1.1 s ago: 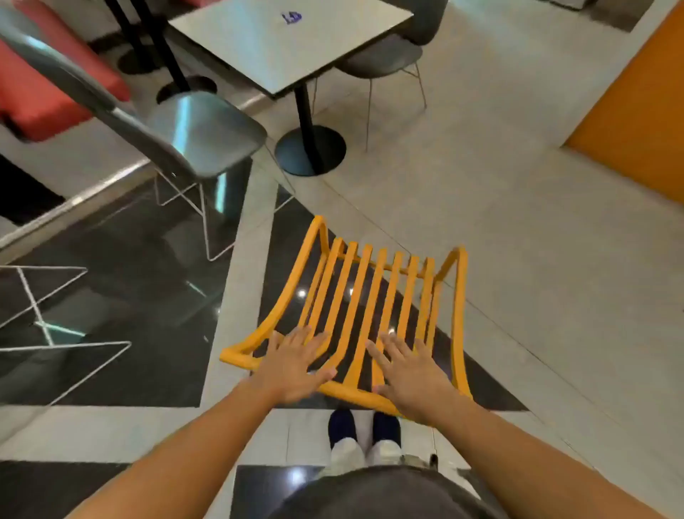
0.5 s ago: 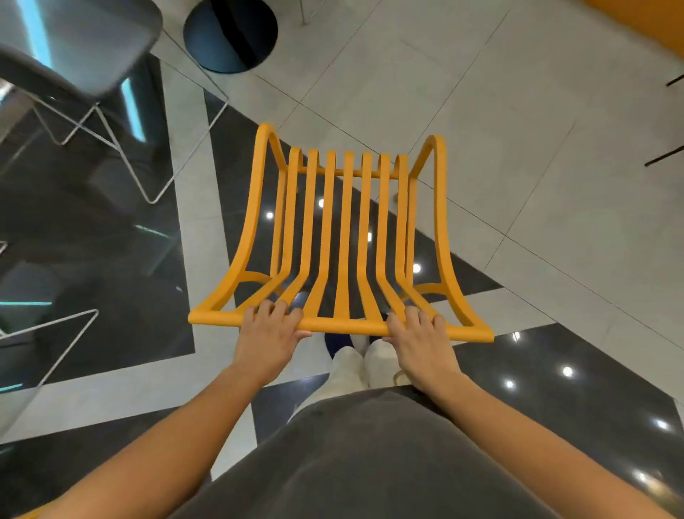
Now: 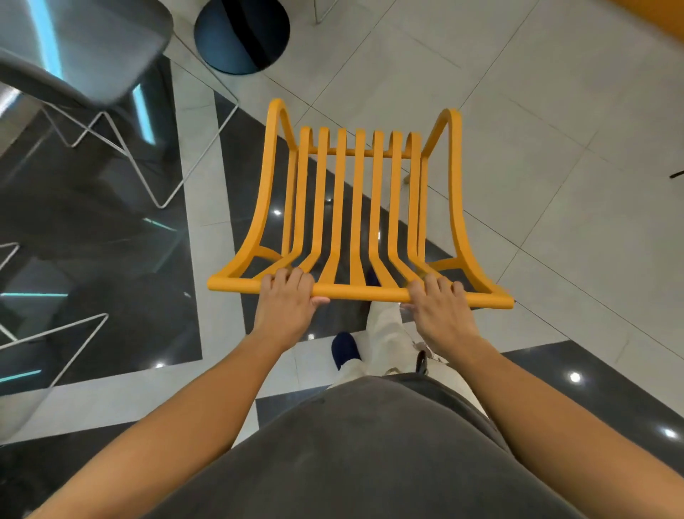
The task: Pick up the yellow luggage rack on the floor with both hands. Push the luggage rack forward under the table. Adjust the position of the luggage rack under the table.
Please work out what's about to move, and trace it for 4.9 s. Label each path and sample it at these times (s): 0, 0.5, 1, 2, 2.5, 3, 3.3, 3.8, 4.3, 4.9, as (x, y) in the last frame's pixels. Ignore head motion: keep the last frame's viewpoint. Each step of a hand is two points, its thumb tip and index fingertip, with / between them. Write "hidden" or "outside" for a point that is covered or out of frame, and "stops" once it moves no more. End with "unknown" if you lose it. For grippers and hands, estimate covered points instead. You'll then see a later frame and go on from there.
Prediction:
yellow slatted luggage rack: (357, 214) (365, 106) (348, 21) outside outside outside outside outside outside outside
left hand: (323, 295)/(301, 289) (325, 184)/(306, 181) (323, 96)/(304, 100) outside outside outside outside outside outside outside
right hand: (409, 304)/(418, 293) (415, 187)/(423, 178) (409, 82)/(415, 77) outside outside outside outside outside outside outside

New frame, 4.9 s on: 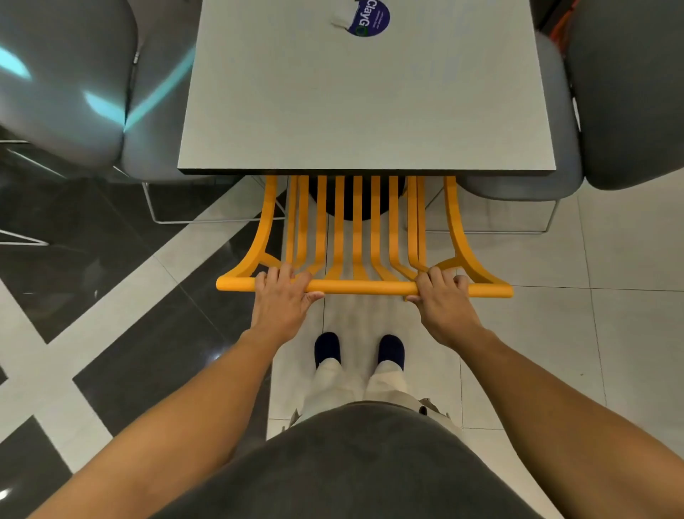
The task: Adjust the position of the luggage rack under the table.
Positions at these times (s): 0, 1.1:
left hand: (319, 289)/(302, 284) (324, 283)/(312, 266)
right hand: (413, 292)/(423, 287) (400, 288)/(413, 276)

